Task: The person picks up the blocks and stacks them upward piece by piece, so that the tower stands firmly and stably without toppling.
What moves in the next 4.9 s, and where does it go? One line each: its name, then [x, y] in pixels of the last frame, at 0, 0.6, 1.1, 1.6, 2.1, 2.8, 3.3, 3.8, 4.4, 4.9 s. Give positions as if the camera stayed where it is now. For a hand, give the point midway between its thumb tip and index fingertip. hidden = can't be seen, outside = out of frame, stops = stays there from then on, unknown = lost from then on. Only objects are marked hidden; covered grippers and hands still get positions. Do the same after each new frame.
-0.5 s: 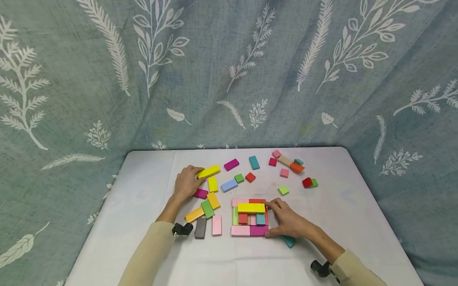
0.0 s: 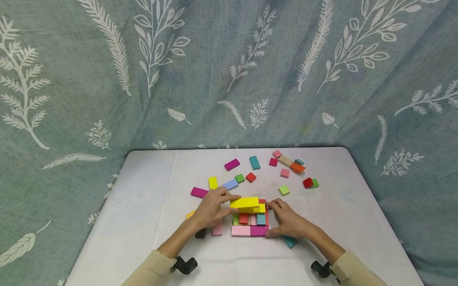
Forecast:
long yellow block: [244, 203] [251, 216] stops
short yellow block: [213, 184] [213, 184] [213, 184] [213, 184] [213, 184] [213, 184] [213, 184] [213, 184] [214, 183] [234, 192]
left hand: [230, 203] [238, 217] [239, 212] [240, 212] [239, 211] [238, 211] [239, 211] [225, 192] [207, 182] [227, 192]

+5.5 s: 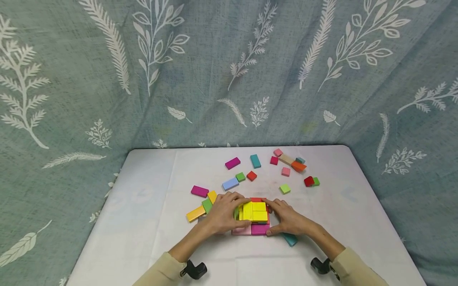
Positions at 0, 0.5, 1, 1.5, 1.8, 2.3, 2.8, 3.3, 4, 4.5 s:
light blue block: [230, 184] [230, 184] [230, 184] [230, 184] [230, 184] [230, 185] [233, 190] [233, 186] [259, 210] [258, 211]
left hand: [242, 211] [238, 204] [229, 203] [227, 200] [220, 188] [221, 183] [224, 189] [228, 187] [252, 209] [251, 210]

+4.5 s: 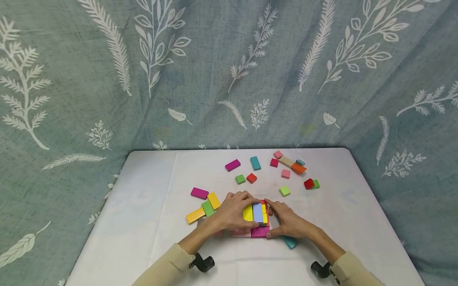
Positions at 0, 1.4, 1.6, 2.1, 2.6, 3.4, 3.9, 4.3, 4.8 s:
yellow-orange block: [213, 200] [213, 200] [214, 201] [215, 196] [249, 205] [253, 207] stops
left hand: [251, 212] [208, 201] [205, 197] [208, 195] [239, 206] [242, 207] [209, 191] [191, 194] [198, 188]

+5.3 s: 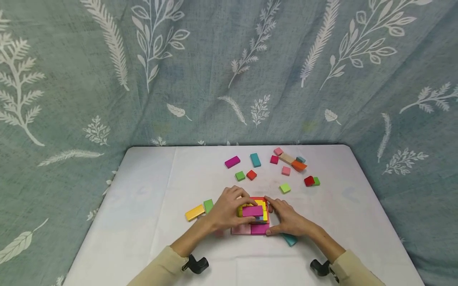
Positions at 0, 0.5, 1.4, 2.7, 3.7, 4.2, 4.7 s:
green rectangular block: [208, 206] [208, 206] [208, 206] [209, 207] [219, 195] [253, 201] [253, 203]
left hand: [246, 211] [249, 215] [251, 211] [205, 204] [210, 195] [243, 201] [244, 203]

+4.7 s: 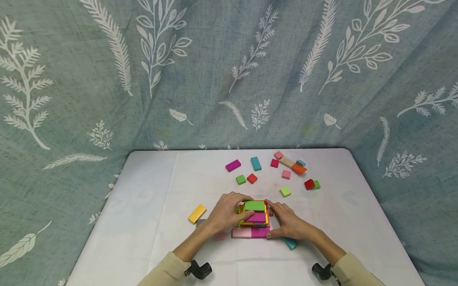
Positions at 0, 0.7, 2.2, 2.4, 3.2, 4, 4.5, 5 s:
yellow-orange block: [197, 213] [198, 213] [257, 220] [256, 217] stops
left hand: [245, 206] [197, 204] [245, 226] [246, 223] [249, 211] [228, 207] [203, 221] [196, 225]

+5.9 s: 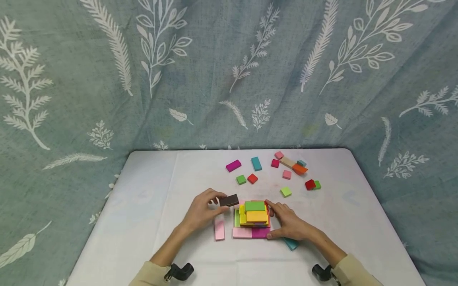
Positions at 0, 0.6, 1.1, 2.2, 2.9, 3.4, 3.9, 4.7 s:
dark brown block: [229, 200] [255, 205] stops
pink rectangular block: [220, 230] [220, 229] [220, 228] [247, 221] [258, 214] stops
left hand: [219, 202] [246, 206] [220, 220] [233, 220] [245, 215] [246, 215] [244, 212] [231, 219]

